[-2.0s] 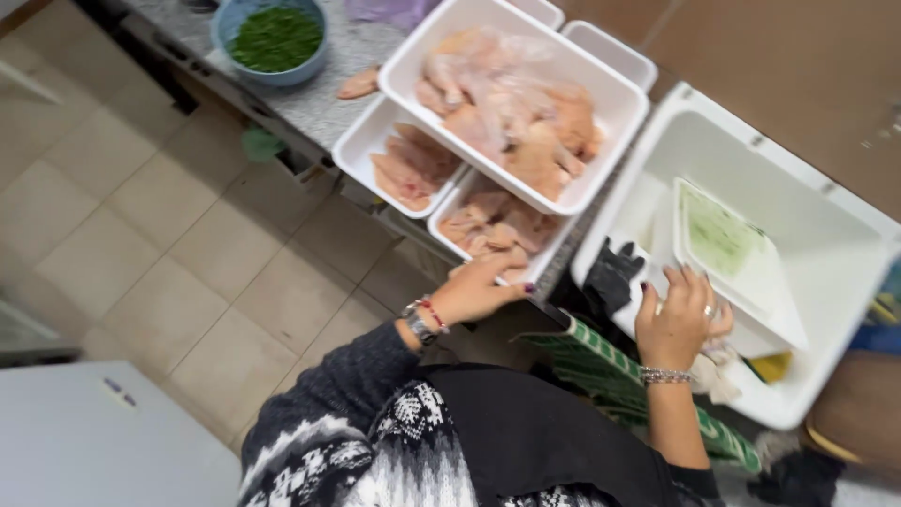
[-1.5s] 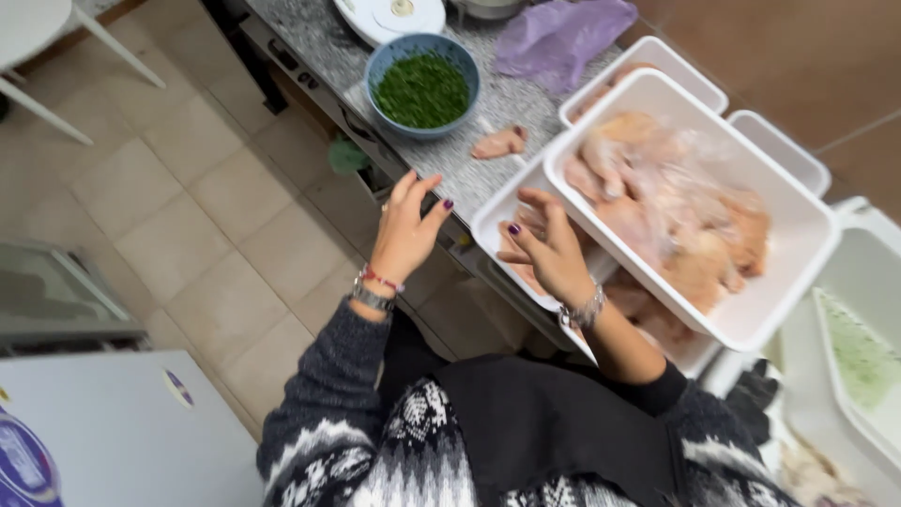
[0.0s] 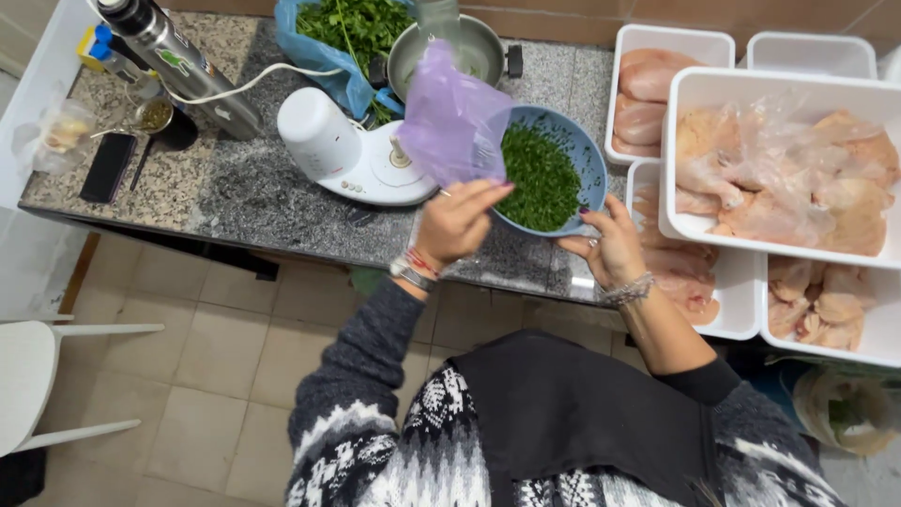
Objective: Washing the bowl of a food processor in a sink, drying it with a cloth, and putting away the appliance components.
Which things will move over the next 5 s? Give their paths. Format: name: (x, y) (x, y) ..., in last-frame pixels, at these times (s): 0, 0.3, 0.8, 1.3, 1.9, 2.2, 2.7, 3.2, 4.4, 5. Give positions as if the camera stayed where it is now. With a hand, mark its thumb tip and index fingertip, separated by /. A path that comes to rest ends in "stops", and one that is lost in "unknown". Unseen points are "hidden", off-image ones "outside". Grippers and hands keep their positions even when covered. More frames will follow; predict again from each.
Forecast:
blue bowl of chopped herbs: (543, 172) (543, 191) (525, 262) (494, 232) (478, 220) stops
purple plastic bag: (453, 124) (415, 157) (494, 120) (473, 165) (471, 185) (465, 188) (457, 178) (450, 179) (481, 174) (480, 192)
left hand: (485, 210)/(510, 191) (503, 170)/(516, 150) (498, 154)/(536, 152) (435, 224)/(423, 204) (480, 273)/(465, 263) (480, 280)/(465, 276) (474, 235)/(486, 239) (428, 226)/(437, 233) (474, 224)/(491, 230) (470, 278)/(472, 265)
right hand: (585, 219)/(582, 192) (590, 223)/(592, 189) (589, 243)/(570, 208) (546, 242)/(542, 214) (526, 239)/(532, 228) (528, 211)/(542, 191) (515, 224)/(518, 215) (523, 234)/(503, 225) (525, 255)/(527, 237) (490, 270)/(458, 254)

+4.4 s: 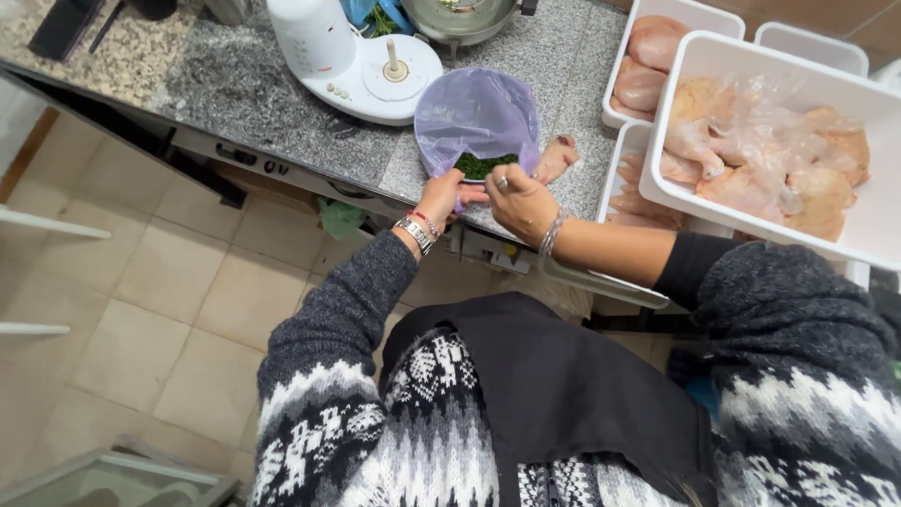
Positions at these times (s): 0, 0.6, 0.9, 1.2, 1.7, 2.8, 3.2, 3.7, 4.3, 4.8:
blue bowl of chopped herbs: (477, 134) (477, 134) (477, 134) (477, 134) (477, 134) (477, 134) (477, 134) (477, 134) (483, 134) (282, 295)
purple plastic bag: (477, 120) (472, 135) (467, 146) (464, 124) (460, 118) (480, 110) (479, 112) (475, 111) (483, 133) (289, 285)
left hand: (460, 172)/(476, 183) (447, 214)/(451, 200) (465, 198)/(461, 193) (469, 206)/(441, 163) (459, 186)/(457, 175) (489, 185)/(482, 154) (482, 183)/(478, 174) (487, 166)/(479, 169) (439, 155)/(430, 127) (301, 327)/(259, 307)
right hand: (505, 202)/(510, 185) (468, 210)/(439, 188) (462, 206)/(454, 197) (463, 175)/(455, 159) (474, 184)/(466, 172) (488, 171)/(481, 162) (489, 181)/(485, 170) (486, 183)/(505, 176) (538, 172)/(551, 149) (404, 245)/(387, 208)

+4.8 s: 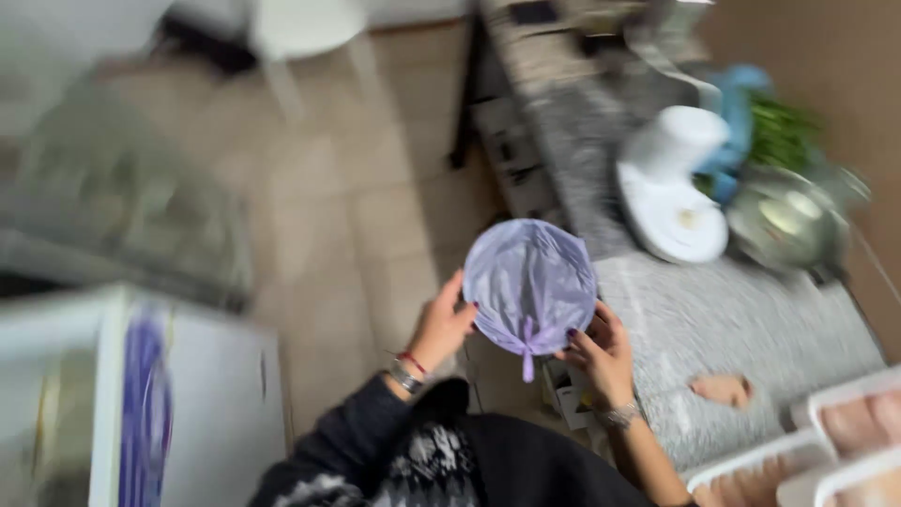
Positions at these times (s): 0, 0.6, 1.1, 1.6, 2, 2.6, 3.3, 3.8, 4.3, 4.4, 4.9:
blue bowl of chopped herbs: (529, 286) outside outside outside outside outside hidden hidden hidden hidden hidden
purple plastic bag: (529, 284) outside outside outside outside outside hidden hidden hidden hidden hidden
left hand: (475, 308)/(468, 270) outside outside outside outside (319, 395)/(288, 406) (583, 191)/(571, 188) outside outside/(695, 13) outside/(692, 8) outside
right hand: (578, 340)/(592, 308) outside outside outside outside (341, 420)/(344, 425) (586, 335)/(585, 335) (600, 183)/(601, 183) (594, 178)/(596, 179) (596, 176)/(597, 176) (614, 158)/(613, 159)

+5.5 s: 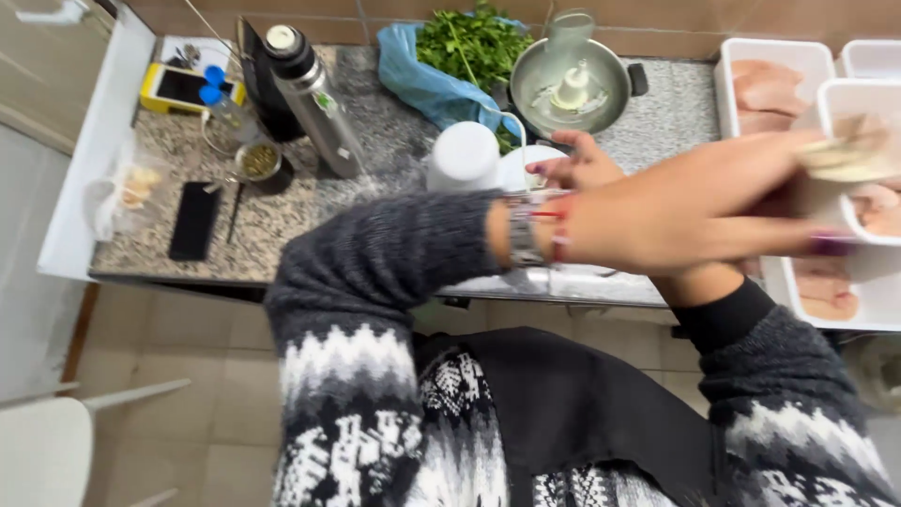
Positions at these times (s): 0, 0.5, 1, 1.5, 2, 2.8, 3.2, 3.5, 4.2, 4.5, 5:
white food processor base with cord: (490, 163) (490, 163) (530, 197) (522, 229) (515, 254) (520, 241) (527, 239) (525, 246) (520, 241) (517, 243) (526, 240)
left hand: (808, 221)/(812, 167) (718, 327)/(720, 306) (510, 209)/(493, 133) (490, 274)/(473, 229) (475, 306)/(457, 273) (479, 285)/(466, 245) (476, 290)/(488, 266) (479, 289)/(492, 272) (477, 287)/(482, 270) (475, 288)/(483, 277) (475, 290)/(464, 254)
right hand: (548, 172)/(555, 139) (569, 239)/(581, 215) (655, 182)/(650, 173) (598, 202)/(613, 198) (716, 199)/(704, 205) (616, 338)/(615, 328) (485, 182)/(485, 175) (458, 180)/(459, 181) (452, 161)/(457, 171) (504, 136)/(511, 141) (590, 202)/(595, 206)

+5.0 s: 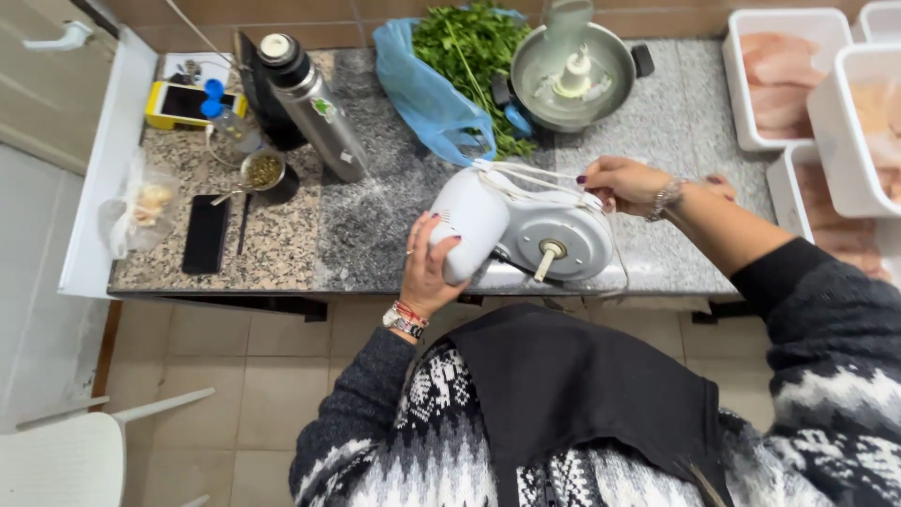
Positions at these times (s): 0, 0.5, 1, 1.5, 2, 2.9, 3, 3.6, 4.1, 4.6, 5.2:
white food processor base with cord: (518, 225) (517, 225) (534, 246) (530, 238) (535, 236) (579, 252) (574, 256) (563, 243) (673, 390) outside (647, 357)
left hand: (468, 278)/(455, 242) (471, 271)/(457, 232) (481, 281)/(502, 260) (488, 273)/(504, 259) (484, 278)/(499, 260) (508, 286)/(507, 246) (510, 285)/(508, 246) (508, 278)/(469, 204) (572, 364)/(579, 289) (681, 443)/(677, 425) (582, 321)/(585, 323)
right hand: (582, 186)/(587, 189) (631, 266)/(627, 250) (528, 192)/(519, 190) (521, 170)/(509, 168) (545, 168)/(545, 170) (651, 241)/(649, 236) (652, 252)/(650, 246) (604, 280)/(647, 232) (714, 437)/(753, 397) outside/(841, 498) (675, 384)/(684, 362)

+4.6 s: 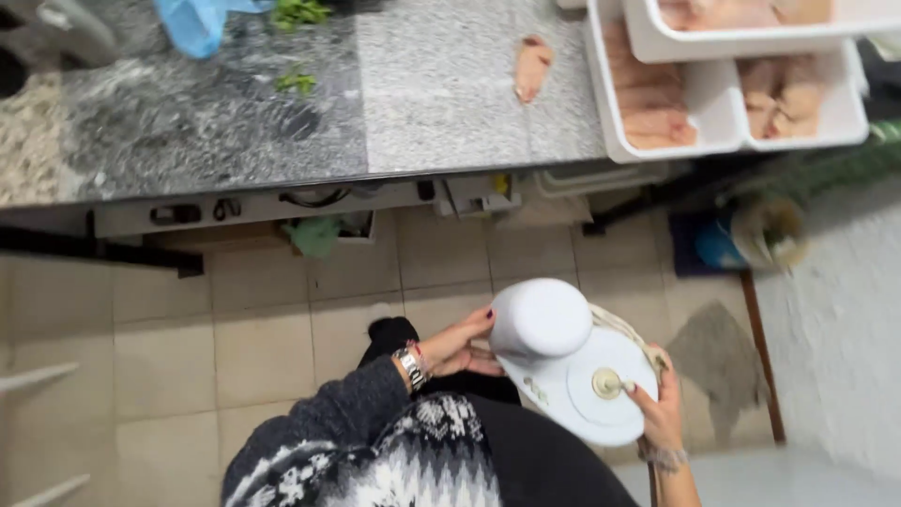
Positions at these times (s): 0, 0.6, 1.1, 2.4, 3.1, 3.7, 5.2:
white food processor base with cord: (574, 361) (501, 254) (497, 193) (459, 154) (473, 154) hidden hidden
left hand: (489, 313)/(500, 303) (441, 228)/(452, 233) (461, 203)/(463, 210) (451, 207)/(424, 188) (445, 242)/(433, 218) (305, 21)/outside outside
right hand: (625, 383)/(647, 344) (536, 278)/(545, 257) (519, 222)/(539, 212) (472, 172)/(496, 172) (457, 235)/(463, 239) outside outside

